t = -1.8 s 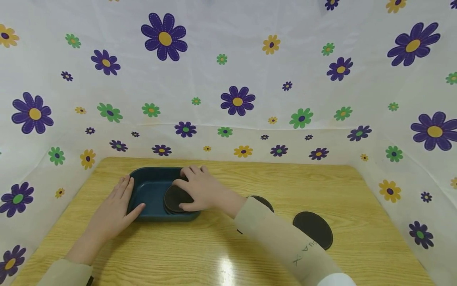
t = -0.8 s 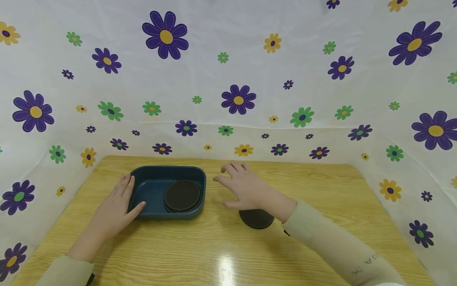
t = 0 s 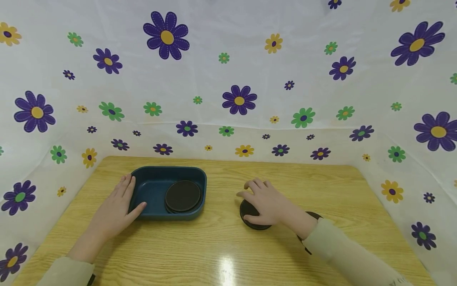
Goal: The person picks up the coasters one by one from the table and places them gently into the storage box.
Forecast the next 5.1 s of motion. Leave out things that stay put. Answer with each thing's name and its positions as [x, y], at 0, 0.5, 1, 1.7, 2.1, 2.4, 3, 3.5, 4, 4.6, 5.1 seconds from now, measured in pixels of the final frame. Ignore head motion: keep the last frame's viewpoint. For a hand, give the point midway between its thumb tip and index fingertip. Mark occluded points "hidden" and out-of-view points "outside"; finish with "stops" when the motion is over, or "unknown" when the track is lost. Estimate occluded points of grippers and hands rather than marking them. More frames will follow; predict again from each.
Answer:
round black coaster: [257, 213] [257, 212] [258, 212] [257, 211] [252, 207] [246, 203] [230, 191] [211, 183] [197, 184] [185, 188] [181, 192]
right hand: [242, 203] [245, 209] [245, 211] [245, 210] [242, 207] [237, 203] [221, 191] [203, 184] [190, 185] [177, 189] [173, 191]

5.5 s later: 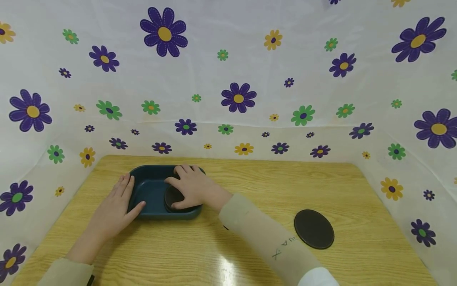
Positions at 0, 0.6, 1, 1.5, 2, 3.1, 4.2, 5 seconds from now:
right hand: [173, 191] [176, 191] [183, 192] [196, 194] [215, 194] [260, 194] [294, 209] [297, 221]

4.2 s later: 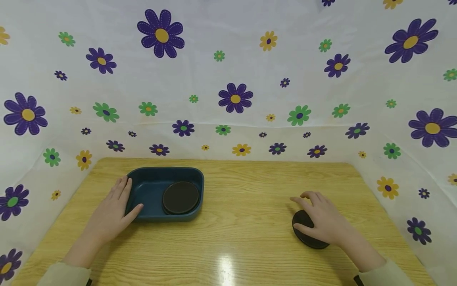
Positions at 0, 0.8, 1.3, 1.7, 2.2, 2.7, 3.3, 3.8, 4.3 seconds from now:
round black coaster: [312, 230] [312, 229] [310, 228] [311, 227] [305, 219] [294, 204] [269, 193] [247, 187] [231, 183]
right hand: [291, 208] [294, 220] [293, 221] [295, 221] [290, 213] [281, 200] [258, 191] [238, 186] [222, 183]

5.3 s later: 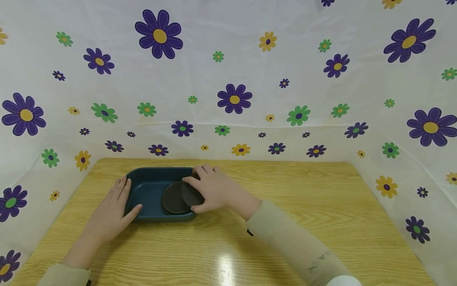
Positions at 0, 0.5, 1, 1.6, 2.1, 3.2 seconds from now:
round black coaster: [198, 191] [184, 191] [180, 191] stops
right hand: [190, 192] [177, 193] [172, 191] [170, 194] [171, 194] [189, 189]

